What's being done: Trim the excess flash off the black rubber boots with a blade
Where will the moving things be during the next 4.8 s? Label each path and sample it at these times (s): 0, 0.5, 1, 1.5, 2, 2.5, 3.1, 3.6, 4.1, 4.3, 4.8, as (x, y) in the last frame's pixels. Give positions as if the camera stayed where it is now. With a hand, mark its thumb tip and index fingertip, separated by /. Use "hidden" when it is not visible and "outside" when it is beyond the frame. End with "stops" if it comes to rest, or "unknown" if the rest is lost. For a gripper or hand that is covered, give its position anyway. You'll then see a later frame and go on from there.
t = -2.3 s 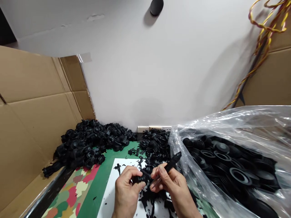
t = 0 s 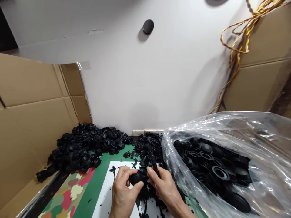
black-handled trimming blade: hidden (154, 169) (203, 138) (172, 152) (182, 153) (157, 171) (160, 166) (158, 168) (170, 165) (177, 164) (165, 168)
black ribbed rubber boot: (138, 177) (144, 177) (194, 141) hidden hidden hidden hidden hidden hidden hidden hidden
black ribbed rubber boot: hidden hidden hidden hidden (148, 167) (136, 168) (139, 178) (137, 180) (137, 174) (135, 170) (138, 175)
left hand: (138, 182)/(139, 173) (138, 186)/(135, 164) (133, 173)/(134, 165) (135, 175)/(141, 173) (145, 170)/(148, 167) (132, 175)/(135, 165) (137, 183)/(139, 180) (134, 186)/(139, 180) (139, 171)/(135, 172) (137, 168)/(133, 170) (136, 171)/(135, 169)

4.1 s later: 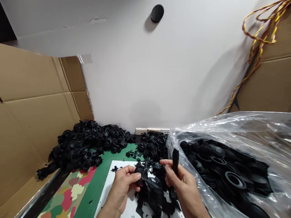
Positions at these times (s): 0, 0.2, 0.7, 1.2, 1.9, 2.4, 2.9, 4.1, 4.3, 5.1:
black-handled trimming blade: (178, 168) (186, 168) (173, 171) (174, 174) (168, 177) (180, 168) (156, 172) (153, 164) (164, 146) (159, 169)
black ribbed rubber boot: (141, 176) (138, 171) (142, 176) (143, 173) (146, 174) (138, 169) (142, 174) (141, 180) (144, 184) (143, 177)
left hand: (143, 172)/(139, 173) (140, 169)/(136, 170) (140, 172)/(138, 169) (147, 177)/(138, 169) (146, 178)/(139, 169) (138, 167)/(132, 161) (143, 170)/(138, 170) (148, 182)/(151, 185) (150, 184)/(150, 178) (140, 164)/(141, 174)

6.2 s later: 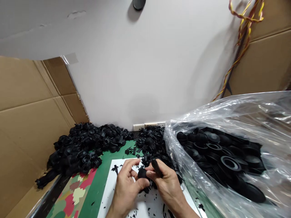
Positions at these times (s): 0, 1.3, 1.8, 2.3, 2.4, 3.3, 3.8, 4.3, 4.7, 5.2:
black-handled trimming blade: (157, 169) (155, 168) (181, 149) (175, 159) (175, 158) (170, 154) (155, 169) (158, 168) (159, 165) (159, 165)
black ribbed rubber boot: (142, 174) (140, 169) (130, 163) (137, 167) (137, 167) (132, 168) (124, 167) (135, 171) (139, 173) (140, 175)
left hand: (148, 175)/(142, 165) (145, 174)/(139, 164) (131, 162)/(128, 158) (137, 167)/(136, 162) (138, 167)/(137, 162) (133, 165)/(133, 162) (121, 163)/(126, 162) (135, 167)/(138, 164) (137, 170)/(141, 167) (138, 172)/(141, 167)
right hand: (148, 170)/(147, 175) (146, 168)/(146, 171) (162, 153)/(163, 162) (163, 156)/(158, 161) (161, 156)/(157, 164) (159, 155)/(160, 165) (151, 171)/(153, 174) (149, 167)/(150, 176) (150, 166)/(150, 174) (151, 165)/(151, 174)

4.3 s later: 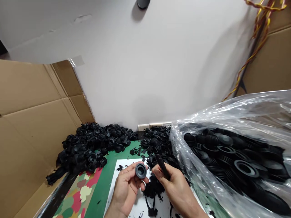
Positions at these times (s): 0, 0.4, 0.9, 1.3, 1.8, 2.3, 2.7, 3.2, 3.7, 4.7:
black ribbed rubber boot: (140, 171) (144, 174) (146, 176) (145, 174) (147, 178) (147, 176) (149, 174) (146, 174) stops
left hand: (140, 168)/(144, 164) (143, 171)/(146, 167) (144, 172)/(147, 168) (142, 171)/(145, 168) (144, 176)/(148, 169) (144, 172)/(146, 169) (146, 168)/(148, 167) (148, 170)/(148, 174) (148, 171)/(149, 167) (144, 169)/(146, 166)
right hand: (154, 168)/(156, 177) (156, 167)/(156, 175) (156, 166)/(157, 175) (156, 166)/(157, 174) (156, 165)/(156, 175) (153, 171)/(154, 179) (153, 173)/(156, 180) (150, 173)/(155, 181) (151, 171)/(153, 176) (152, 166)/(156, 177)

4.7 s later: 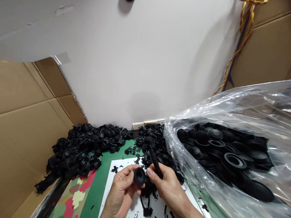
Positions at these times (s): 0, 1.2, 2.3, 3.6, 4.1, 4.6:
left hand: (137, 171)/(139, 168) (135, 168)/(137, 172) (135, 171)/(139, 169) (140, 179)/(135, 169) stops
right hand: (145, 167)/(150, 177) (144, 171)/(147, 179) (144, 172)/(149, 181) (143, 173)/(147, 177) (143, 170)/(148, 180) (144, 170)/(151, 178)

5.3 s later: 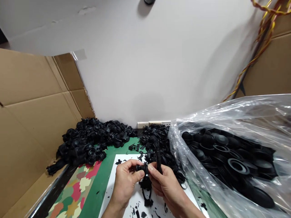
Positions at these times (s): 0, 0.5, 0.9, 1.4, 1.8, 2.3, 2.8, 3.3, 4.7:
black-handled trimming blade: (159, 160) (171, 157) (173, 167) (166, 171) (155, 174) (167, 161) (156, 161) (155, 166) (158, 159)
black ribbed rubber boot: (142, 169) (142, 173) (141, 175) (140, 176) (139, 174) (140, 173) (140, 172) (139, 170) (145, 172)
left hand: (146, 172)/(144, 166) (145, 176)/(146, 169) (142, 177)/(144, 171) (143, 178)/(146, 175) (138, 177)/(144, 172) (142, 176)/(143, 170) (144, 175)/(142, 169) (145, 174)/(140, 167) (150, 176)/(148, 167)
right hand: (148, 163)/(151, 172) (162, 155)/(158, 155) (156, 165)/(153, 164) (151, 173)/(149, 173) (149, 170)/(148, 183) (157, 159)/(157, 170) (147, 165)/(149, 172) (143, 174)/(145, 173) (149, 162)/(155, 177)

